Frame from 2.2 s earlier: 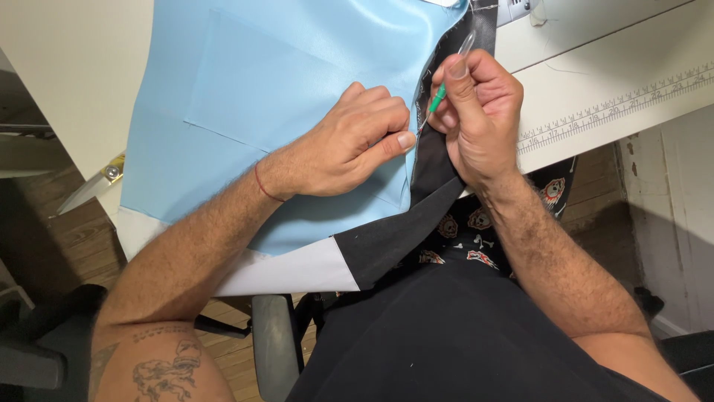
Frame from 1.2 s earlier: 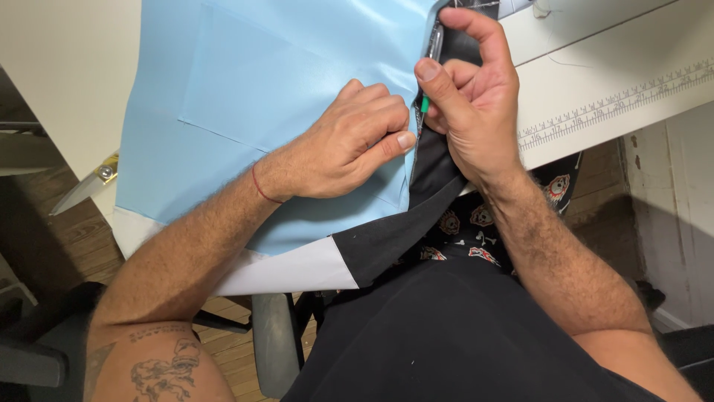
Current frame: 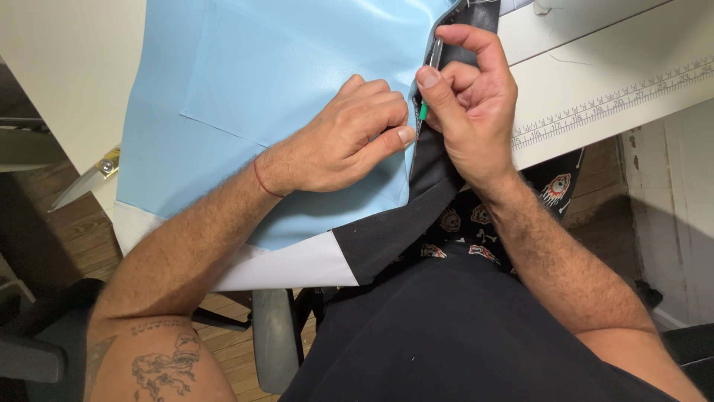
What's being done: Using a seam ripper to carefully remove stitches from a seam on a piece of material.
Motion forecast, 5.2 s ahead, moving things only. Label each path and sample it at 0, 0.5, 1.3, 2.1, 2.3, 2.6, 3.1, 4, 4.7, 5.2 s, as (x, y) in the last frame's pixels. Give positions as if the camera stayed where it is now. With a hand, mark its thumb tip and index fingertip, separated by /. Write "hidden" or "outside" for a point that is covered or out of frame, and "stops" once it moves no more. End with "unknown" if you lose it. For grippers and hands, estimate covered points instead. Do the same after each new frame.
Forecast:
green seam ripper with clear cap: (426, 98) (424, 93) (423, 93) (432, 95) (436, 92) (462, 74) (435, 86) (429, 90) (425, 104) (450, 79)
right hand: (422, 72)/(440, 38) (418, 61)/(429, 36) (415, 57)/(425, 41) (428, 62)/(445, 40) (436, 58)/(451, 38) (469, 41)/(489, 19) (432, 51)/(451, 22) (427, 55)/(440, 32) (420, 67)/(434, 44) (455, 45)/(468, 20)

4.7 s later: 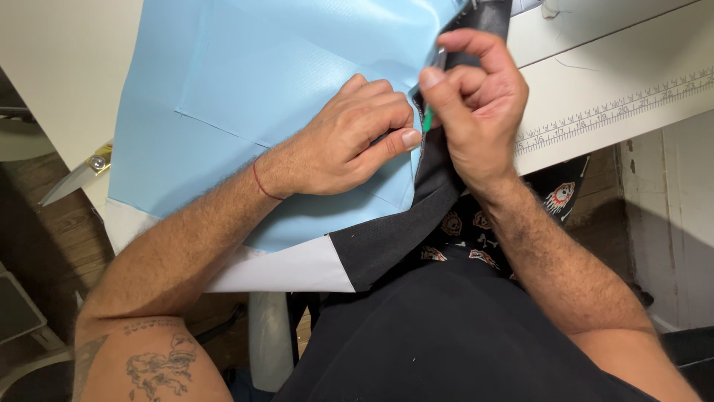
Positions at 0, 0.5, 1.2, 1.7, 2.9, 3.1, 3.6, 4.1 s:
green seam ripper with clear cap: (431, 106) (457, 82) (438, 110) (430, 124) (421, 141) (414, 149) (418, 145) (411, 157)
light blue, black and white sewn fabric piece: (287, 114) (289, 115) (305, 139) (300, 141) stops
left hand: (417, 135)/(396, 147) (422, 134)/(387, 145) (414, 173)/(396, 183) (406, 175)/(393, 186) stops
right hand: (426, 69)/(442, 45) (464, 47)/(477, 21) (441, 83)/(449, 50) (432, 97)/(444, 66) (416, 117)/(426, 82) (408, 121)/(410, 89) (415, 119)/(426, 83) (404, 133)/(411, 103)

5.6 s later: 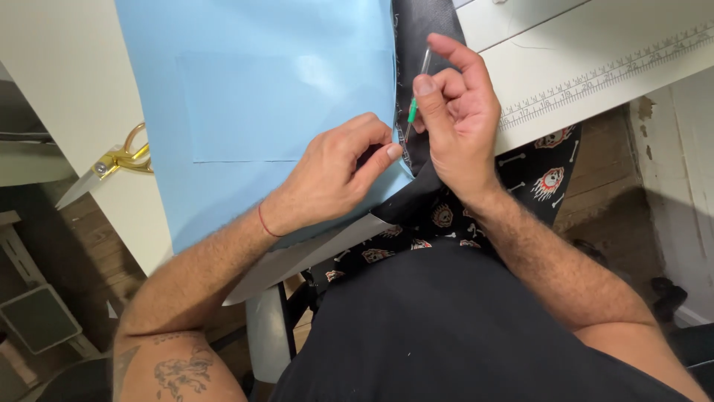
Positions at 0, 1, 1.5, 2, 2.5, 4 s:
green seam ripper with clear cap: (416, 100) (406, 115) (405, 120) (425, 127) (450, 154) hidden
light blue, black and white sewn fabric piece: (284, 128) (283, 133) (282, 134) (285, 136) (294, 138) (283, 146)
left hand: (395, 147)/(379, 160) (394, 148)/(379, 160) (393, 149)/(379, 160) (396, 147)/(386, 157) (418, 179)/(397, 191) (391, 142)/(379, 155)
right hand: (419, 81)/(432, 42) (400, 91)/(407, 52) (398, 100)/(409, 60) (421, 105)/(427, 66) (449, 137)/(436, 99) (460, 220)/(431, 214)

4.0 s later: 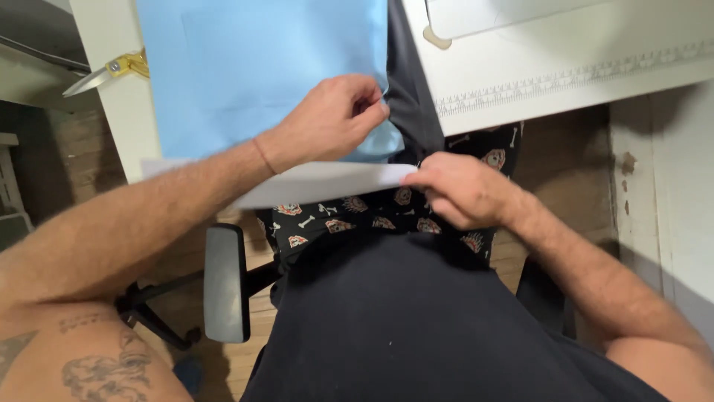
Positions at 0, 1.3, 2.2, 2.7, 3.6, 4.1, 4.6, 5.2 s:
green seam ripper with clear cap: hidden (425, 88) (407, 88) (413, 38) (408, 52) (387, 65) (387, 73) (390, 74)
light blue, black and white sewn fabric piece: (284, 87) (293, 112) (285, 115) (296, 102) (316, 123) (300, 122) stops
left hand: (383, 108)/(370, 120) (379, 171)/(391, 160) (380, 205)/(402, 234) (393, 111)/(390, 121) (402, 113)/(406, 121) (392, 116)/(394, 124) stops
right hand: (431, 195)/(405, 182) (424, 74)/(402, 51) (406, 66)/(386, 43) (421, 25)/outside (404, 34)/(402, 2) (374, 50)/(375, 10) (371, 62)/(371, 5) (375, 60)/(373, 14)

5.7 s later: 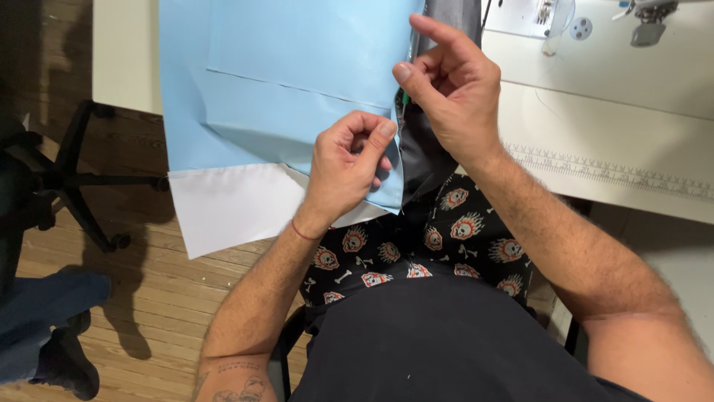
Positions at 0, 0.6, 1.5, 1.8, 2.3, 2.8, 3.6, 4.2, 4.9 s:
green seam ripper with clear cap: (408, 85) (404, 89) (400, 98) (398, 98) (400, 100) (402, 95) (406, 95) (400, 99) (397, 99)
light blue, black and white sewn fabric piece: (299, 94) (298, 98) (301, 101) (298, 99) (296, 104) stops
right hand: (398, 66)/(414, 17) (391, 72)/(406, 26) (389, 76)/(400, 37) (386, 77)/(397, 40) (388, 74)/(398, 42) (396, 66)/(410, 90) (403, 62)/(413, 89) (393, 66)/(406, 96) (388, 65)/(412, 101)

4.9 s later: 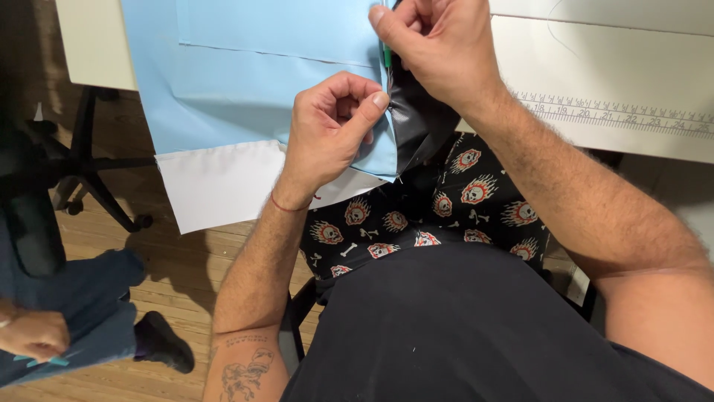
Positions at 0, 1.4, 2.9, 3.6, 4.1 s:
green seam ripper with clear cap: (387, 47) (389, 49) (385, 56) (379, 57) (382, 63)
light blue, black and white sewn fabric piece: (276, 67) (280, 66) (284, 63) (276, 61) (277, 47)
right hand: (374, 6)/(404, 48) (378, 10)/outside (377, 25)/(373, 11) (371, 18)/(368, 6) (375, 27)/(367, 18)

